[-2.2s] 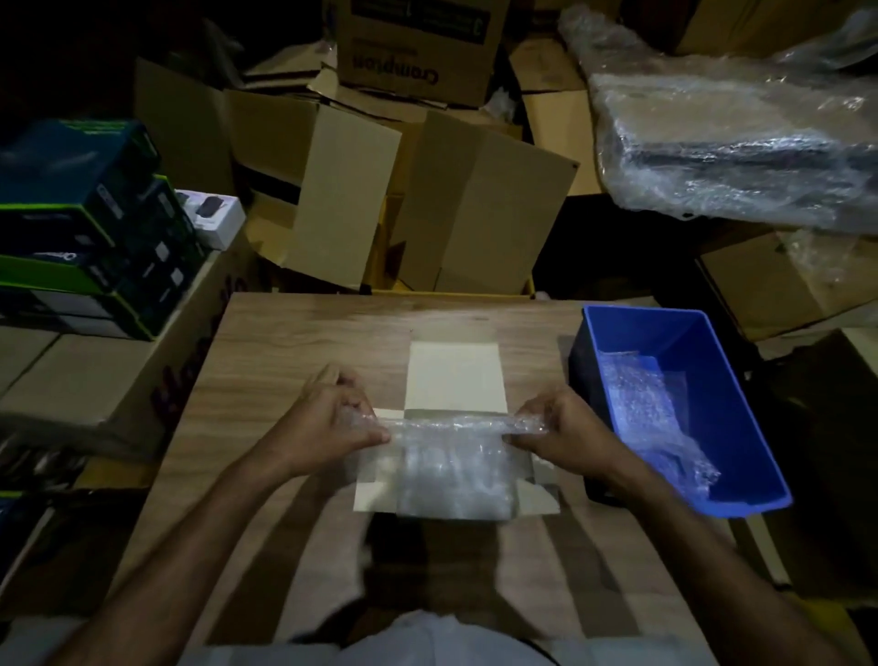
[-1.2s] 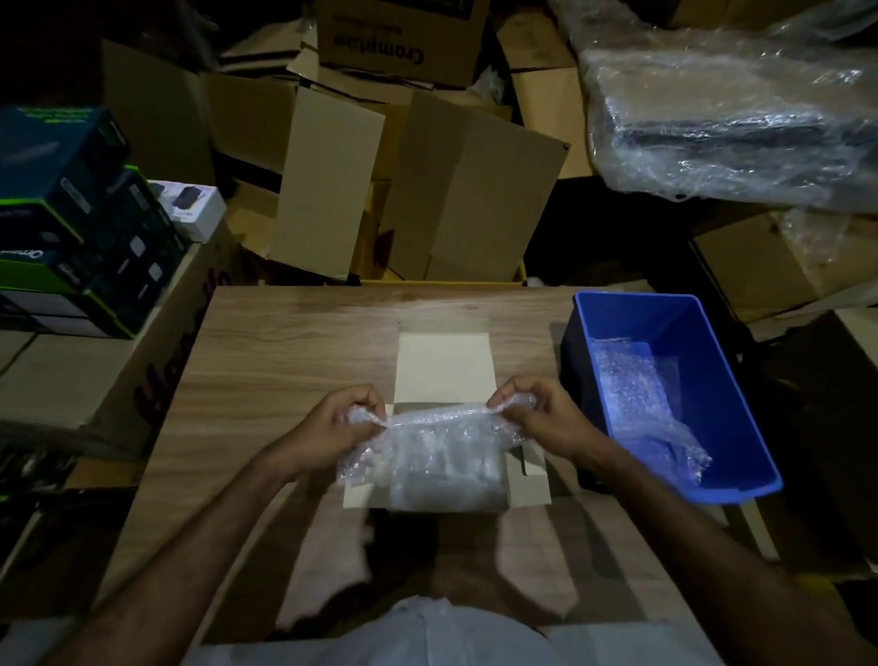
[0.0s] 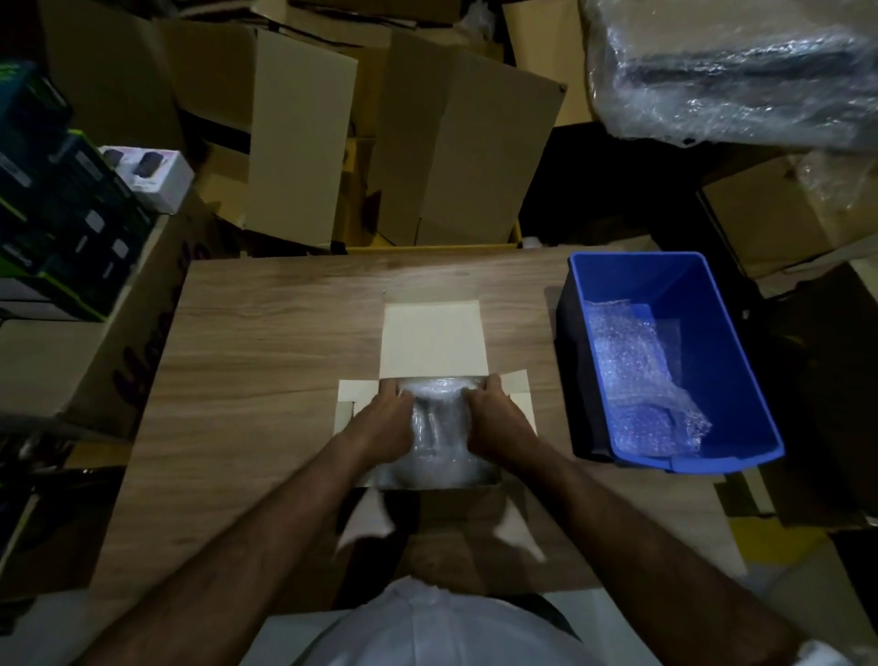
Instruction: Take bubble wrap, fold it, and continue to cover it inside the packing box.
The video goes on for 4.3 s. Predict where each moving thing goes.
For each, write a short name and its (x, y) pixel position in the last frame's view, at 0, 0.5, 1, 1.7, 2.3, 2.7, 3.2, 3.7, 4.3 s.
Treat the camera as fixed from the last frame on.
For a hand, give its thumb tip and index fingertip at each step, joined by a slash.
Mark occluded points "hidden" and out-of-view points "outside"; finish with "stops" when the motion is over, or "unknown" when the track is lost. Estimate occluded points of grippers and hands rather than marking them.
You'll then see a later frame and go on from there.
bubble wrap sheet: (637, 373) (637, 373) (637, 373) (637, 373) (620, 362) (653, 347) (689, 361) (666, 316) (494, 350)
left hand: (395, 422)/(401, 413) (408, 466)/(424, 385) (427, 431)/(433, 388) (570, 392)/(558, 350) (614, 373)/(609, 329) (617, 376)/(617, 320) (625, 379)/(615, 317) (667, 321)/(653, 314) (453, 311)/(429, 260)
right hand: (477, 430)/(465, 410) (454, 478)/(465, 378) (452, 471)/(463, 380) (612, 384)/(618, 334) (657, 385)/(643, 375) (707, 381)/(690, 361) (772, 361)/(756, 336) (762, 264)/(757, 234) (537, 325)/(554, 255)

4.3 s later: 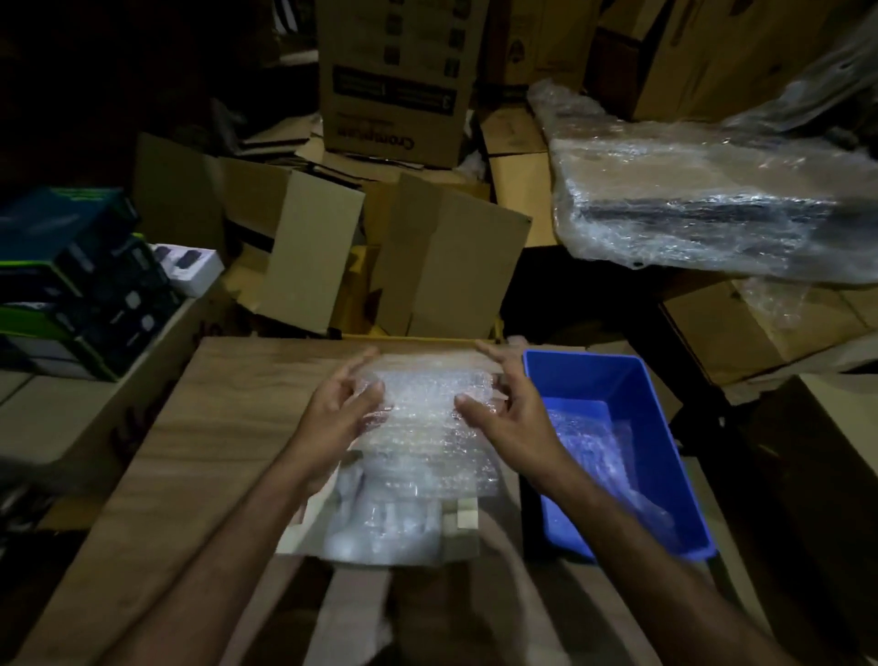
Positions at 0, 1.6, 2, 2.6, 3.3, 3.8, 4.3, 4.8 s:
bubble wrap sheet: (425, 423) (388, 501) (390, 502) (404, 503) (385, 512) stops
bubble wrap sheet: (604, 470) (604, 470) (604, 470) (604, 470) (604, 470) (584, 456) (617, 474) (547, 428)
left hand: (387, 385)/(375, 344) (367, 535)/(376, 470) (390, 509)/(396, 475) (410, 518)/(398, 466) (563, 489)/(556, 457) (556, 481)/(568, 438) (582, 527)/(569, 419) (500, 370)/(504, 384)
right hand: (454, 402)/(472, 347) (396, 537)/(404, 477) (396, 535)/(411, 466) (460, 499)/(467, 444) (604, 525)/(605, 465) (604, 487)/(596, 486) (626, 440)/(635, 440) (580, 350)/(551, 375)

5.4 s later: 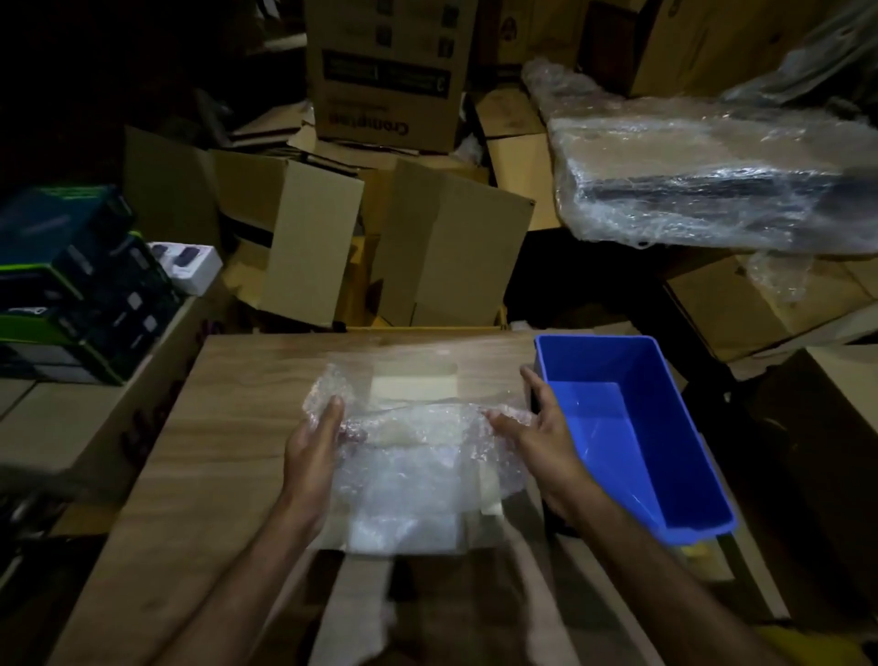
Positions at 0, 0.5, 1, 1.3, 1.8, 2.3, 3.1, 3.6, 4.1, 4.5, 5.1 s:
bubble wrap sheet: (418, 446) (410, 463) (409, 489) (406, 493) (426, 485) (418, 480) (386, 478) (392, 503) (396, 494) (405, 500) (410, 492)
left hand: (340, 400)/(353, 404) (353, 485)/(344, 417) (343, 452)/(338, 461) (356, 469)/(346, 465) (411, 498)/(393, 455) (409, 447)/(415, 449) (322, 448)/(318, 425) (329, 490)/(331, 435) (339, 466)/(332, 472) (366, 469)/(350, 432) (403, 532)/(380, 451)
right hand: (489, 411)/(517, 364) (479, 468)/(490, 413) (476, 456)/(483, 462) (453, 470)/(466, 454) (467, 444)/(464, 446) (497, 396)/(465, 403) (420, 472)/(437, 457) (440, 485)/(447, 436) (458, 452)/(454, 459) (456, 468)/(467, 468) (426, 528)/(442, 454)

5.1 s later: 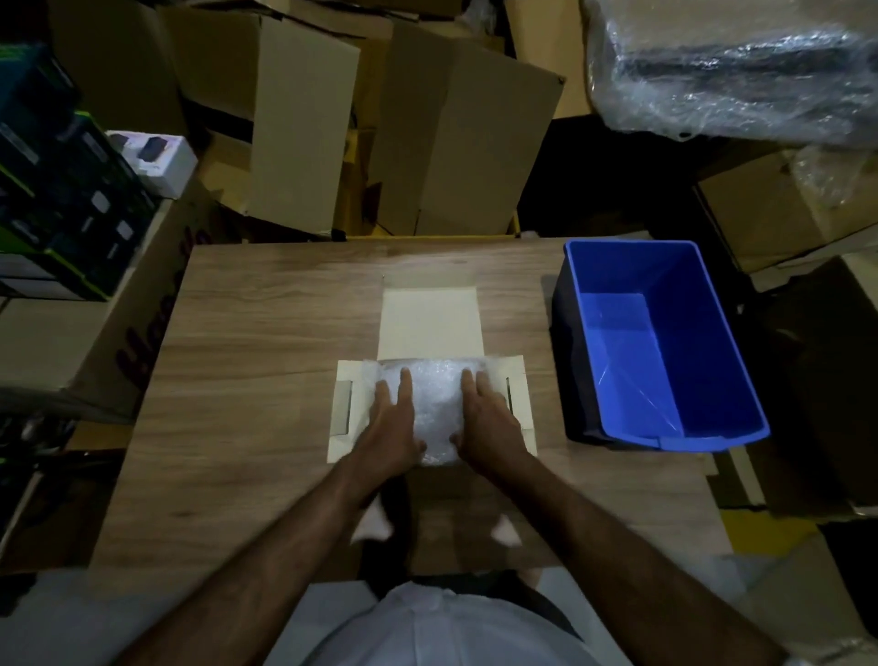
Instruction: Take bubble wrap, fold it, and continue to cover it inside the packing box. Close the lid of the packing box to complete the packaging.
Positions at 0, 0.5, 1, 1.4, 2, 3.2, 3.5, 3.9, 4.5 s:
bubble wrap sheet: (435, 406) (432, 410) (434, 411) (430, 404) (429, 385) (427, 398) stops
small cardboard packing box: (432, 409) (432, 409) (432, 409) (432, 409) (432, 409) (428, 382) (427, 380) (428, 365) (426, 400)
left hand: (429, 445)/(401, 366) (448, 401)/(407, 387) (410, 437)/(402, 371) (435, 447)/(408, 364) (425, 408)/(406, 354) (399, 378)/(400, 369) (405, 353)/(384, 305) (426, 286)/(348, 217) (385, 400)/(390, 373)
right hand: (452, 440)/(466, 369) (445, 430)/(467, 361) (478, 423)/(463, 361) (453, 434)/(452, 365) (451, 404)/(454, 346) (460, 377)/(458, 363) (455, 345)/(477, 292) (447, 313)/(510, 235) (459, 395)/(460, 370)

